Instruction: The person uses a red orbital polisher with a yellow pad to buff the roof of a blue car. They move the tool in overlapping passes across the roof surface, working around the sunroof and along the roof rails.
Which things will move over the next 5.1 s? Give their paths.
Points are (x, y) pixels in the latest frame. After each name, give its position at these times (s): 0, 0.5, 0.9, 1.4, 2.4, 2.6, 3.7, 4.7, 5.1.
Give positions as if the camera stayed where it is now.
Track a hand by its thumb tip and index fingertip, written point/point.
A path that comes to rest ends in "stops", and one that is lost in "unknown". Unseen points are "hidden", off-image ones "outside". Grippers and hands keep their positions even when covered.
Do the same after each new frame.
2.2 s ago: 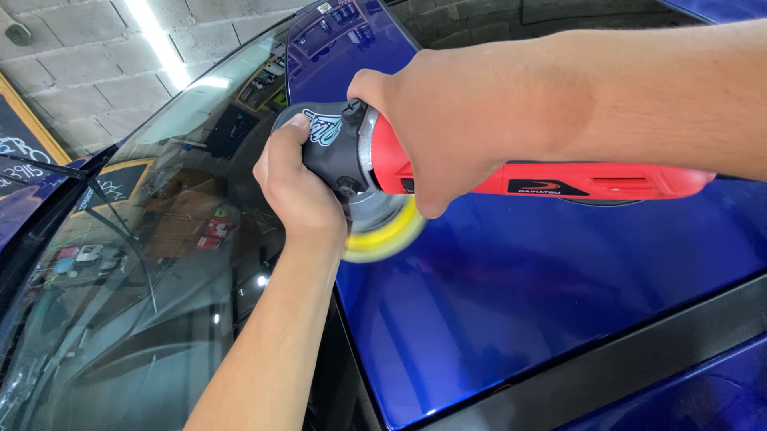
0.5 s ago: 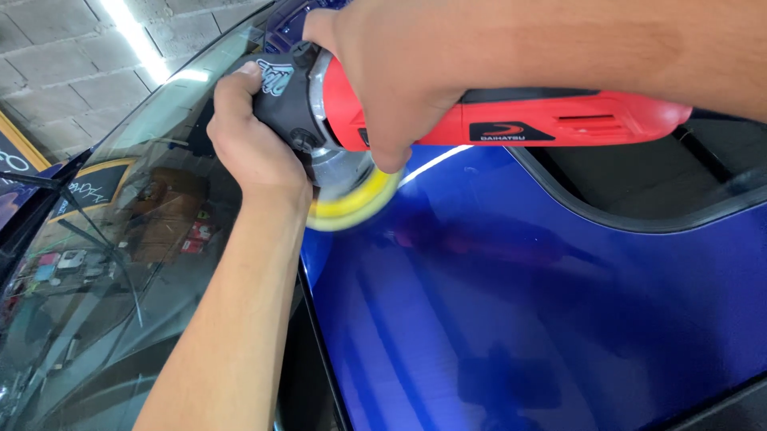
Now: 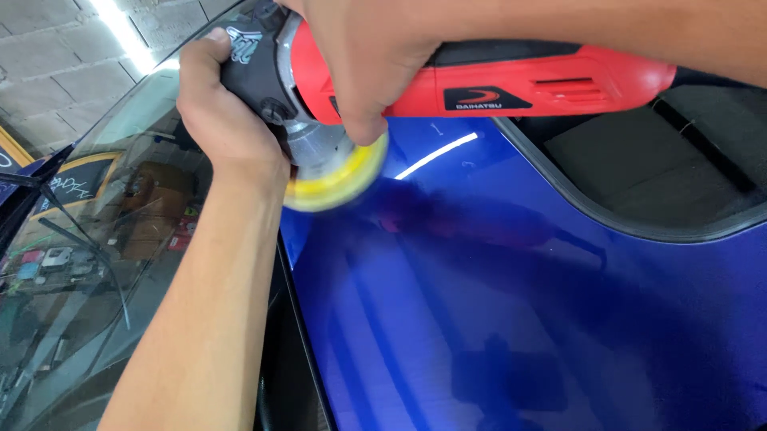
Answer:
red orbital polisher with yellow pad: (395, 81) (369, 54) (332, 53) (329, 49) (378, 1) (373, 5) (331, 30) (356, 67) (358, 77)
left hand: (218, 40)/(235, 63) (213, 11)/(228, 28) (208, 5)/(220, 24) outside/(242, 2) outside outside outside (288, 2)/(290, 13) (292, 10)/(292, 17)

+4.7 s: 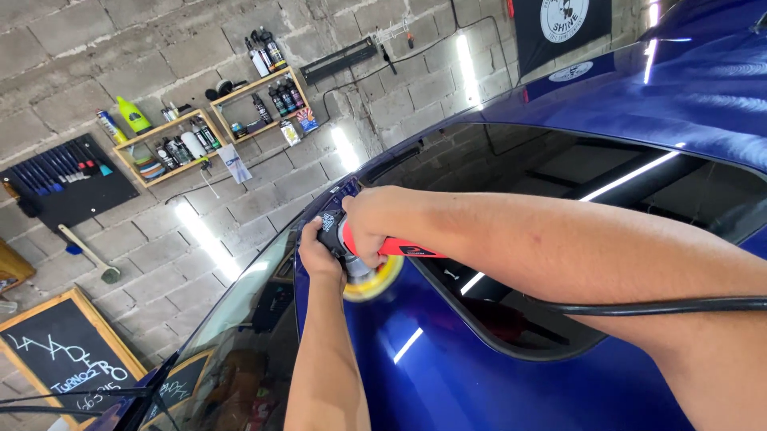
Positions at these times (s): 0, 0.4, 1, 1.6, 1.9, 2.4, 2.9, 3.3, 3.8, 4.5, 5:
red orbital polisher with yellow pad: (374, 245) (375, 254) (379, 258) (384, 259) (386, 263) (389, 268) (394, 275) (396, 280) (404, 287) (412, 298) (416, 313)
left hand: (323, 218)/(326, 220) (326, 224)/(327, 225) (329, 229)/(332, 230) (332, 231)/(336, 232) (333, 231)/(337, 234) (337, 237)/(341, 238) (342, 240)/(344, 241) (344, 244)/(346, 245) (348, 250)/(351, 247) (352, 258)/(357, 256) (348, 267)/(356, 268)
right hand: (383, 266)/(359, 218) (386, 272)/(359, 223) (393, 283)/(366, 226) (399, 287)/(373, 228) (401, 291)/(375, 231) (410, 299)/(382, 238) (414, 310)/(385, 246) (419, 318)/(387, 253) (428, 325)/(396, 256) (441, 346)/(405, 273) (441, 366)/(406, 272)

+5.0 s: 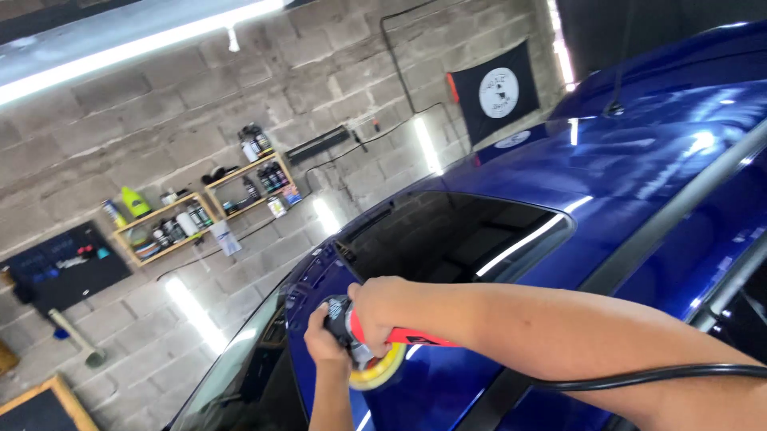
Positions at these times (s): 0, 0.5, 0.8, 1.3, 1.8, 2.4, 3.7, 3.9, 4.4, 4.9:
red orbital polisher with yellow pad: (376, 332) (370, 345) (376, 349) (402, 342) (470, 304) (468, 331) (502, 320) (515, 306) (552, 267) (612, 229)
left hand: (325, 305)/(332, 306) (320, 318)/(326, 320) (323, 321)/(330, 324) (341, 314)/(348, 311) (386, 285)/(392, 284) (377, 315)/(385, 317) (407, 297)/(413, 307) (424, 278)/(434, 286) (461, 241)/(469, 249) (513, 202)/(522, 210)
right hand: (386, 356)/(363, 297) (392, 368)/(366, 312) (397, 375)/(368, 317) (417, 377)/(379, 302) (474, 346)/(434, 277) (462, 381)/(419, 301) (505, 374)/(480, 311) (529, 356)/(498, 307) (567, 312)/(542, 275) (619, 268)/(600, 236)

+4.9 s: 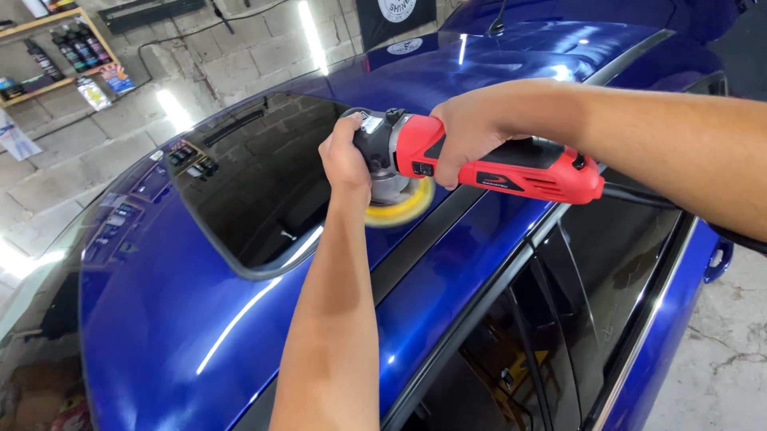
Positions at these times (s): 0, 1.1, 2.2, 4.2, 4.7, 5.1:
red orbital polisher with yellow pad: (453, 153) (521, 108) (426, 171) (170, 340) (176, 355) (331, 297)
left hand: (362, 113)/(373, 125) (437, 70)/(442, 84) (338, 128)/(352, 141) (90, 308)/(158, 285) (114, 295)/(176, 268) (243, 207)/(282, 186)
right hand: (449, 196)/(442, 160) (516, 135)/(514, 114) (422, 213)/(419, 180) unknown

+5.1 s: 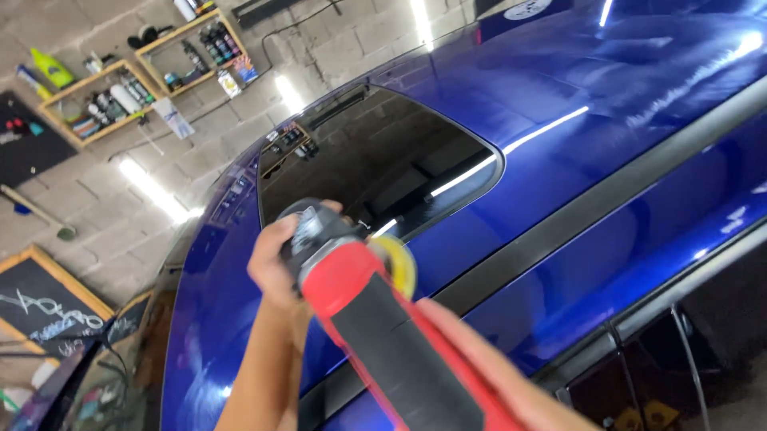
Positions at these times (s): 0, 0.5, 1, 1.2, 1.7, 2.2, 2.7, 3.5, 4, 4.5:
red orbital polisher with yellow pad: (372, 329) (558, 221) (673, 136) (700, 106) (614, 160) (521, 222) (433, 271) (319, 354) (293, 293) (269, 218)
left hand: (291, 226)/(335, 201) (441, 127)/(460, 134) (558, 52)/(565, 56) (588, 31)/(598, 33) (515, 70)/(525, 79) (436, 126)/(453, 137) (360, 175)/(380, 180) (233, 293)/(262, 283) (223, 252)/(245, 247) (216, 196)/(227, 196)

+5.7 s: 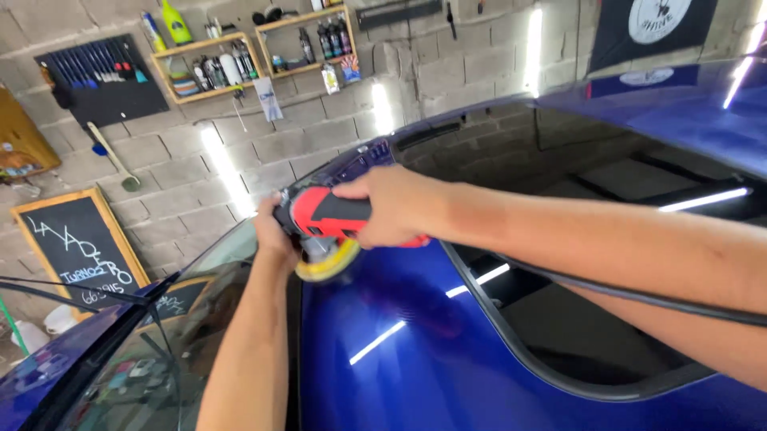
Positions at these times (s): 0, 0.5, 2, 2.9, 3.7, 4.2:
red orbital polisher with yellow pad: (333, 215) (365, 259) (501, 421) (440, 228) (337, 205) (345, 234)
left hand: (285, 189)/(299, 195) (304, 221)/(315, 226) (360, 346)/(377, 352) (367, 188)/(375, 192) (285, 178)/(299, 185) (285, 207)/(293, 210)
right hand: (362, 249)/(335, 197) (411, 318)/(374, 246) outside/(559, 403) (512, 282)/(471, 203) (357, 228)/(334, 179) (372, 269)/(343, 215)

